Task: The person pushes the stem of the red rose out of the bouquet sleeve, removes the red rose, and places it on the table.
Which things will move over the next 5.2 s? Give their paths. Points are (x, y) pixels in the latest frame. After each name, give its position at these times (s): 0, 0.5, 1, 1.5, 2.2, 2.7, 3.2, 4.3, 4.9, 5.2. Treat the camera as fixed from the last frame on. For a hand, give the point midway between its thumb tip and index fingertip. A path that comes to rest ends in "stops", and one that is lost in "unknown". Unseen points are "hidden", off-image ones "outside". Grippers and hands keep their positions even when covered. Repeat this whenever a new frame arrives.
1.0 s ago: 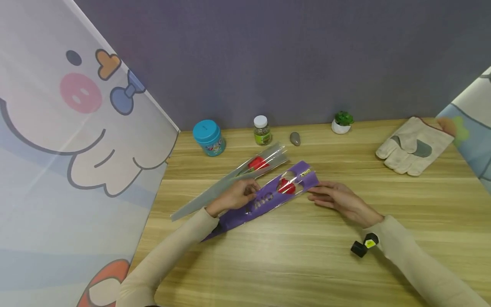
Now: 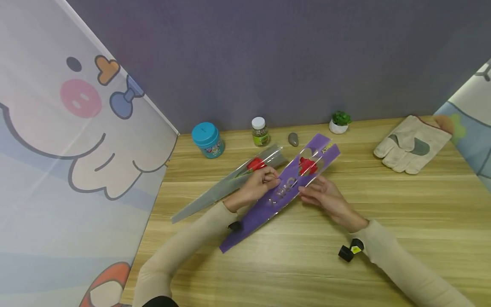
purple bouquet sleeve: (282, 192) (294, 184) (300, 179) (311, 163) (327, 149) (334, 144) (333, 143) (334, 139) stops
red rose with long stem: (308, 166) (317, 155) (320, 145) (332, 130) (356, 113) (366, 107) (363, 106) (359, 102) (355, 98) (355, 96)
left hand: (280, 182) (292, 175) (296, 177) (295, 192) (291, 200) (286, 203) (287, 205) (293, 203) (296, 198) (298, 197)
right hand: (304, 182) (308, 174) (313, 165) (325, 149) (346, 133) (354, 127) (350, 129) (344, 134) (338, 138) (336, 139)

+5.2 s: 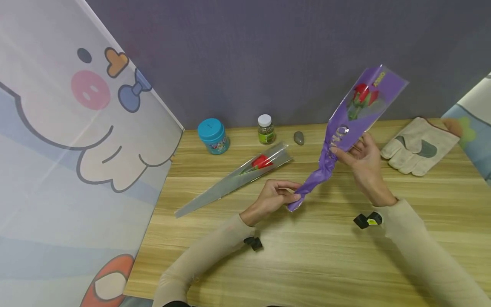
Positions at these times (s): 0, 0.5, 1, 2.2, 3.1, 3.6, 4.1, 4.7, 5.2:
purple bouquet sleeve: (339, 136) (337, 135) (337, 135) (342, 137) (340, 134) (338, 134) (335, 138) (332, 141) (327, 144)
red rose with long stem: (365, 96) (362, 91) (361, 91) (376, 84) (371, 82) (369, 82) (364, 87) (359, 89) (356, 73)
left hand: (304, 196) (303, 193) (306, 194) (299, 205) (302, 195) stops
right hand: (345, 138) (341, 139) (341, 140) (354, 131) (350, 132) (344, 136) (345, 139) (341, 143) (333, 147)

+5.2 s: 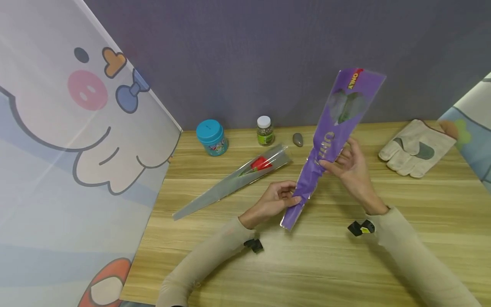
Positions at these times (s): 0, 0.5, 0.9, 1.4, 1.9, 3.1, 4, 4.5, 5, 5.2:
purple bouquet sleeve: (327, 146) (321, 148) (317, 150) (316, 150) (317, 151) (337, 146) (334, 145) stops
red rose with long stem: (357, 75) (342, 70) (343, 63) (339, 62) (343, 64) (381, 46) (374, 45) (371, 49) (369, 52) (370, 53)
left hand: (304, 197) (304, 194) (305, 191) (305, 190) (306, 189) (304, 204) (313, 181) stops
right hand: (333, 149) (326, 157) (320, 164) (320, 162) (321, 164) (345, 149) (341, 149) (338, 151) stops

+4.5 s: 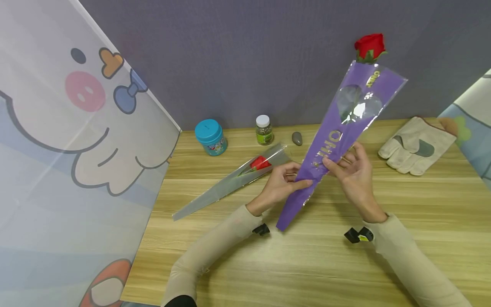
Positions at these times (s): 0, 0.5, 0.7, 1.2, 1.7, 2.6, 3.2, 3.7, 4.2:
purple bouquet sleeve: (331, 145) (330, 145) (330, 145) (328, 145) (327, 146) (328, 149) (328, 150) (326, 157) (323, 162)
red rose with long stem: (370, 47) (368, 50) (368, 51) (386, 55) (411, 51) (407, 58) (406, 62) (407, 73) (413, 80)
left hand: (313, 179) (315, 182) (315, 182) (314, 181) (314, 180) (312, 184) (312, 184) (311, 189) (310, 183)
right hand: (337, 150) (335, 152) (335, 152) (332, 154) (329, 158) (331, 157) (335, 154) (344, 151) (342, 153)

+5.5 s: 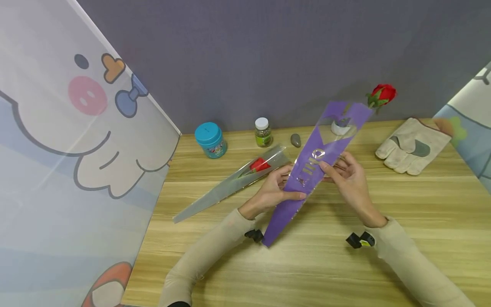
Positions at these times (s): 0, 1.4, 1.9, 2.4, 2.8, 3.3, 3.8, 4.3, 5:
purple bouquet sleeve: (311, 167) (310, 184) (313, 177) (310, 177) (300, 187) (287, 192) (276, 196) (279, 195) (275, 197)
red rose with long stem: (383, 94) (383, 117) (396, 115) (409, 112) (428, 106) (473, 78) (475, 73) (379, 117) (341, 144)
left hand: (307, 187) (303, 205) (299, 193) (287, 195) (278, 200) (264, 203) (259, 205) (261, 204) (256, 207)
right hand: (328, 159) (375, 133) unknown

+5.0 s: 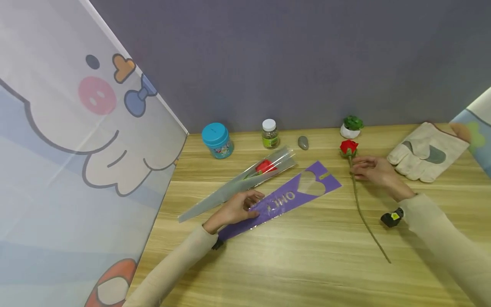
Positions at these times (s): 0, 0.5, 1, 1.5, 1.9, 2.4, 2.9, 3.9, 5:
red flower in grey sleeve: (244, 181) (244, 181) (244, 181) (244, 181) (244, 181) (244, 179) (245, 179) (267, 180) (300, 183)
left hand: (261, 209) (257, 210) (247, 196) (235, 180) (236, 178) (241, 178) (243, 179) (270, 172) (304, 177)
right hand: (356, 165) (349, 165) (356, 163) (320, 169) (282, 180) (266, 183) (263, 182) (285, 168) (315, 167)

